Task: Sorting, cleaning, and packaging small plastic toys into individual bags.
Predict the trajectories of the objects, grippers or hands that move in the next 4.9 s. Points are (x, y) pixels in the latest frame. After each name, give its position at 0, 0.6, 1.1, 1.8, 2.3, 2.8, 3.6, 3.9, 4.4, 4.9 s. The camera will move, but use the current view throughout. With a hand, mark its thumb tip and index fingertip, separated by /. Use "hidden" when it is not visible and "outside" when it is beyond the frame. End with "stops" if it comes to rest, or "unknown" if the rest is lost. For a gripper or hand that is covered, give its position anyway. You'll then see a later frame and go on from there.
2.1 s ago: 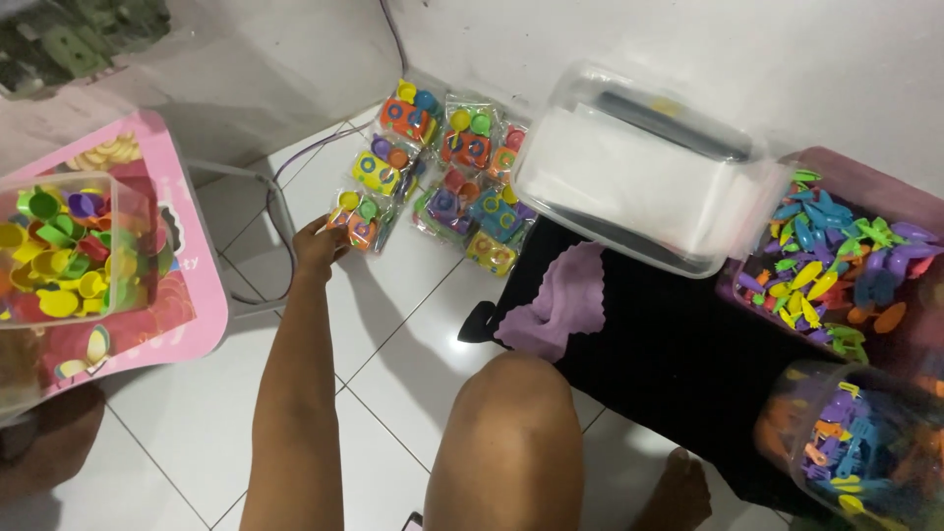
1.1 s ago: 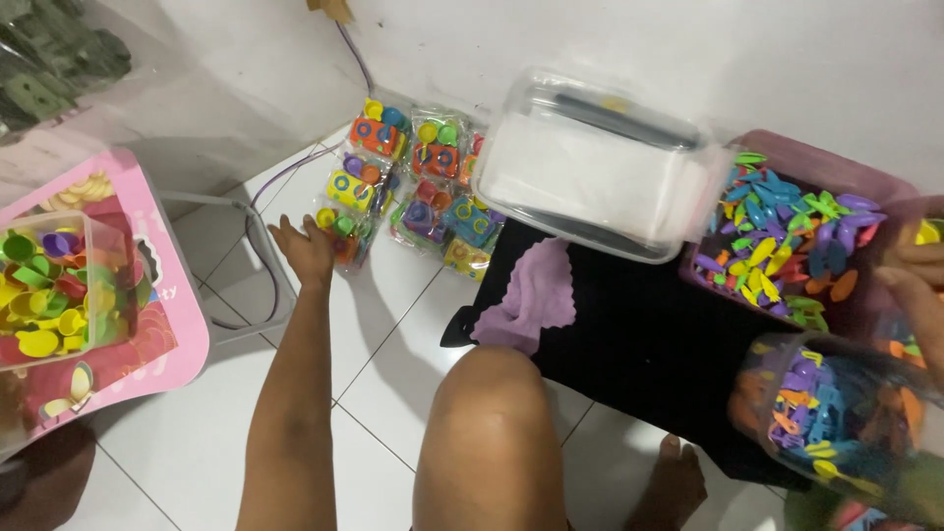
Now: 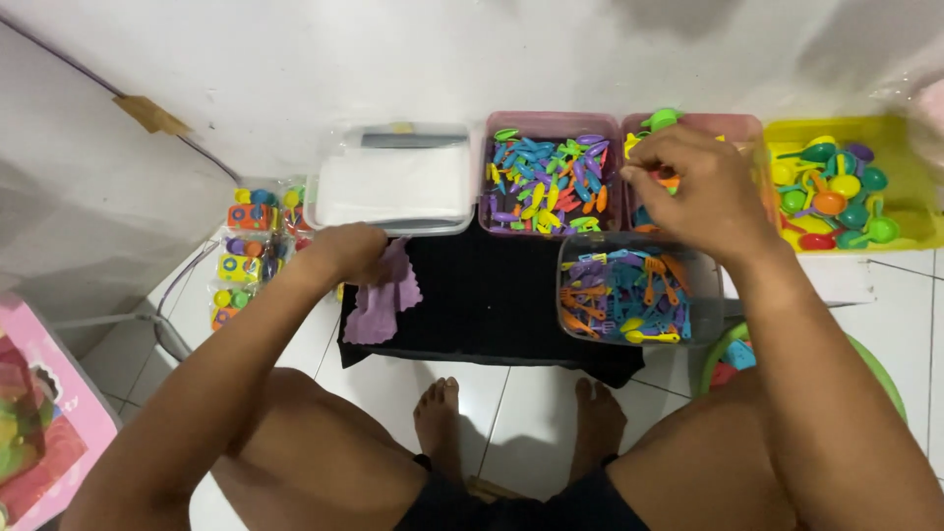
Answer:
purple and gray cleaning cloth: (382, 296) (382, 296) (384, 297) (536, 236) outside (804, 414) (902, 462) outside (690, 173) (544, 121)
pink toy stove with blue burners: hidden hidden hidden hidden (851, 421) (865, 419) (882, 416) (934, 336) (606, 104) (513, 113)
left hand: (394, 273)/(373, 263) (465, 218)/(455, 209) (399, 270)/(385, 261) (506, 192)/(523, 185) (450, 164)/(465, 159) (514, 187)/(510, 195) (849, 329)/(870, 296) outside (633, 86)/(680, 67) (501, 68)/(514, 38)
right hand: (635, 173)/(632, 162) (627, 178)/(626, 171) (630, 185)/(628, 178) (563, 244)/(564, 208) outside (764, 427)/(773, 395) (920, 447)/(905, 434) outside (696, 203)/(682, 153) (546, 166)/(538, 88)

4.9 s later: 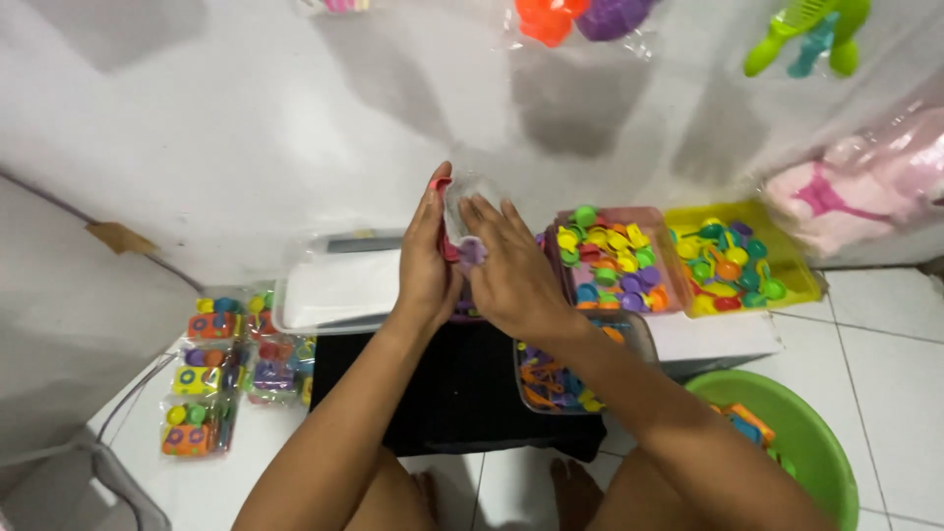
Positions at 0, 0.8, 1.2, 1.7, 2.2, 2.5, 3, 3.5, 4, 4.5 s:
purple and gray cleaning cloth: (469, 229) (510, 253) (478, 280) (507, 289) (525, 260) (502, 261) (499, 259) (488, 254) (471, 258) (463, 239)
pink toy stove with blue burners: (445, 218) (464, 231) (448, 229) (481, 242) (469, 253) (473, 264) (474, 262) (458, 259) (460, 246) (473, 261)
left hand: (429, 193)/(438, 167) (441, 206)/(453, 175) (440, 209)/(438, 170) (493, 264)/(477, 198) (454, 228)/(473, 205) (473, 245)/(486, 214) (475, 245)/(483, 210) (456, 236)/(456, 223) (432, 237)/(439, 211) (441, 238)/(463, 209)
right hand: (475, 264)/(460, 207) (527, 261)/(518, 239) (491, 279)/(483, 287) (509, 285)/(509, 245) (552, 244)/(547, 258) (487, 263)/(496, 248) (501, 257)/(502, 260) (472, 291)/(493, 278) (476, 278)/(480, 264) (462, 278)/(455, 243)

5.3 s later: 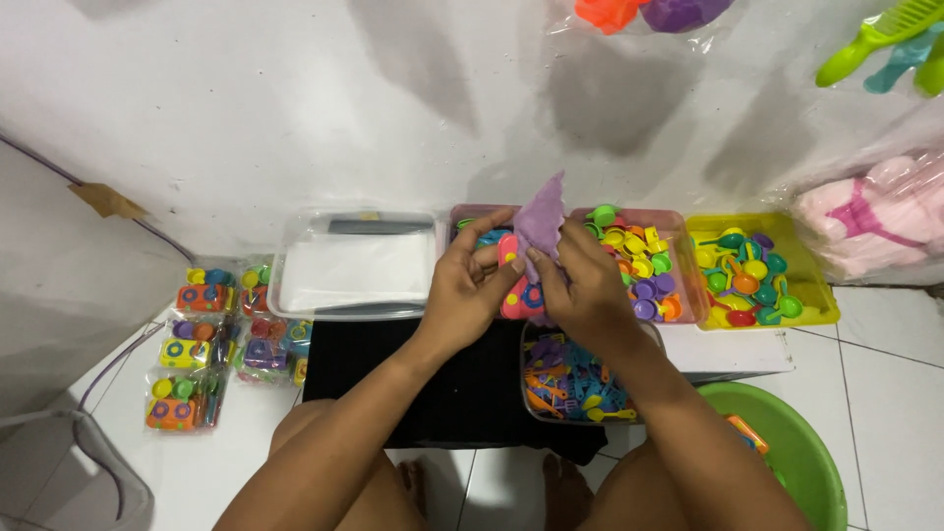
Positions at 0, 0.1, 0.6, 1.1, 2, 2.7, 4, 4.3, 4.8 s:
purple and gray cleaning cloth: (541, 224) (543, 231) (552, 253) (552, 266) (517, 246) (531, 248) (527, 245) (517, 263) (539, 241)
pink toy stove with blue burners: (518, 280) (520, 282) (511, 275) (505, 266) (486, 248) (487, 232) hidden (501, 275) (515, 260)
left hand: (520, 269)/(506, 212) (522, 276)/(510, 210) (514, 275)/(510, 214) (511, 256)/(493, 219) (488, 238)/(481, 244) (462, 224)/(466, 228) (518, 251)/(524, 254) (497, 239)/(508, 257) (516, 272)/(516, 265)
right hand: (528, 252)/(532, 254) (530, 252)/(537, 261) (534, 246)/(545, 263) (527, 267)/(544, 248) (524, 273)/(514, 275) (531, 267)/(525, 269) (534, 257)/(522, 249) (532, 270)/(517, 262) (555, 258)/(540, 277)

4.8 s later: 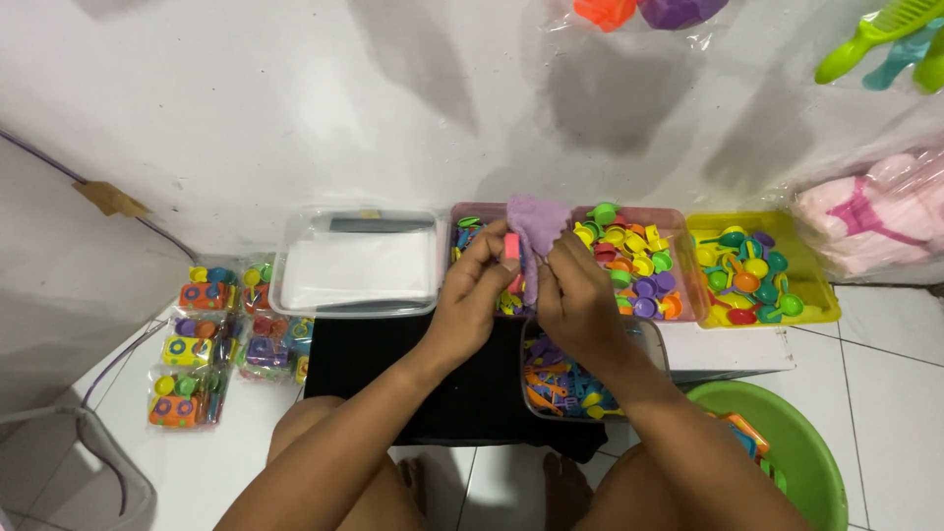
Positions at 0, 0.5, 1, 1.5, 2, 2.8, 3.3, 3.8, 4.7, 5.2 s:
purple and gray cleaning cloth: (535, 236) (513, 250) (540, 253) (541, 268) (542, 261) (516, 271) (649, 217) (749, 238) outside outside
pink toy stove with blue burners: (512, 255) (482, 254) (499, 242) (500, 256) (498, 253) (473, 228) (473, 325) (453, 383) stops
left hand: (512, 266)/(513, 260) (477, 234)/(492, 224) (512, 260)/(510, 233) (518, 262)/(516, 249) (512, 252)/(503, 241) (449, 224)/(447, 221) (468, 318)/(472, 294) (445, 366)/(439, 357) (730, 279)/(731, 274) (734, 288)/(737, 285)
right hand: (551, 253)/(536, 272) (525, 261)/(529, 298) (529, 261)/(540, 269) (522, 274)/(528, 271) (543, 258)/(551, 244) (518, 261)/(536, 294) (700, 202)/(694, 205) (867, 230)/(827, 233) outside outside

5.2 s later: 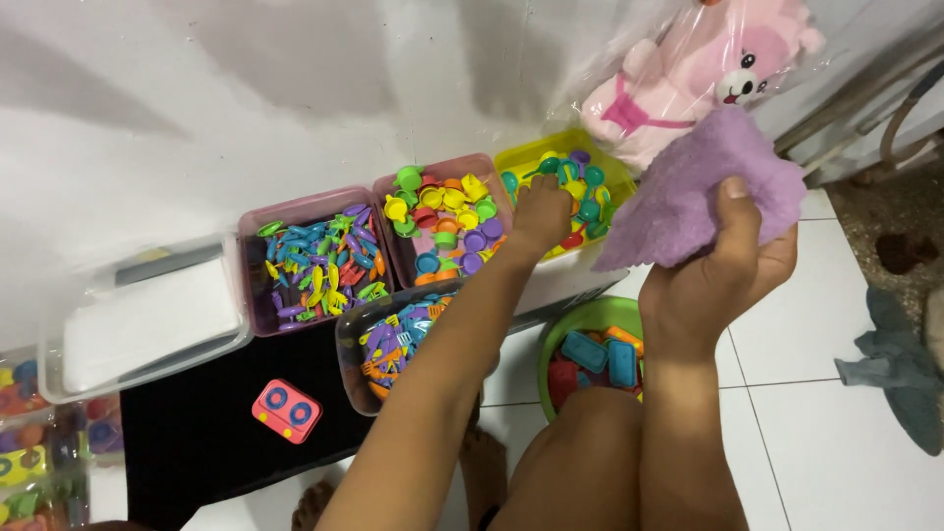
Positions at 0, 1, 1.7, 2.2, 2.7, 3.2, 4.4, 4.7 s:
purple and gray cleaning cloth: (702, 192) (394, 183) (145, 257) (259, 293) (249, 239) (181, 294) (252, 253) (299, 235)
small orange toy pan: hidden (347, 179) (9, 274) (78, 288) (78, 272) hidden (94, 301) (84, 278)
left hand: (560, 215)/(563, 211) (370, 175)/(370, 165) (196, 254)/(149, 215) (223, 298)/(189, 259) (165, 251)/(194, 233) (191, 268)/(214, 277) (224, 301)/(192, 269) (205, 281)/(180, 235)
right hand: (743, 196)/(745, 181) (379, 189)/(412, 217) (148, 285)/(170, 314) (289, 306)/(279, 261) (276, 240)/(270, 241) (173, 307)/(185, 277) (225, 291)/(233, 245) (278, 263)/(273, 233)

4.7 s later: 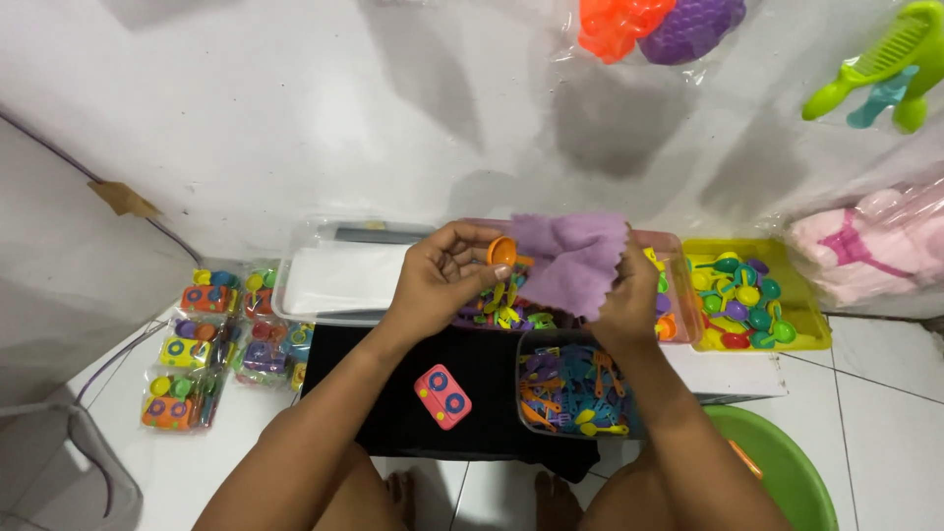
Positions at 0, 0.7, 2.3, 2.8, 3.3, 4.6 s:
purple and gray cleaning cloth: (572, 261) (529, 309) (495, 298) stops
left hand: (507, 274)/(498, 233) (501, 263)/(508, 243) (499, 264)/(493, 239) (498, 263)/(494, 239) (499, 262)/(496, 239) (491, 253)/(493, 240)
right hand: (543, 277)/(553, 253) (531, 291)/(531, 291) (542, 420)/(557, 386) unknown

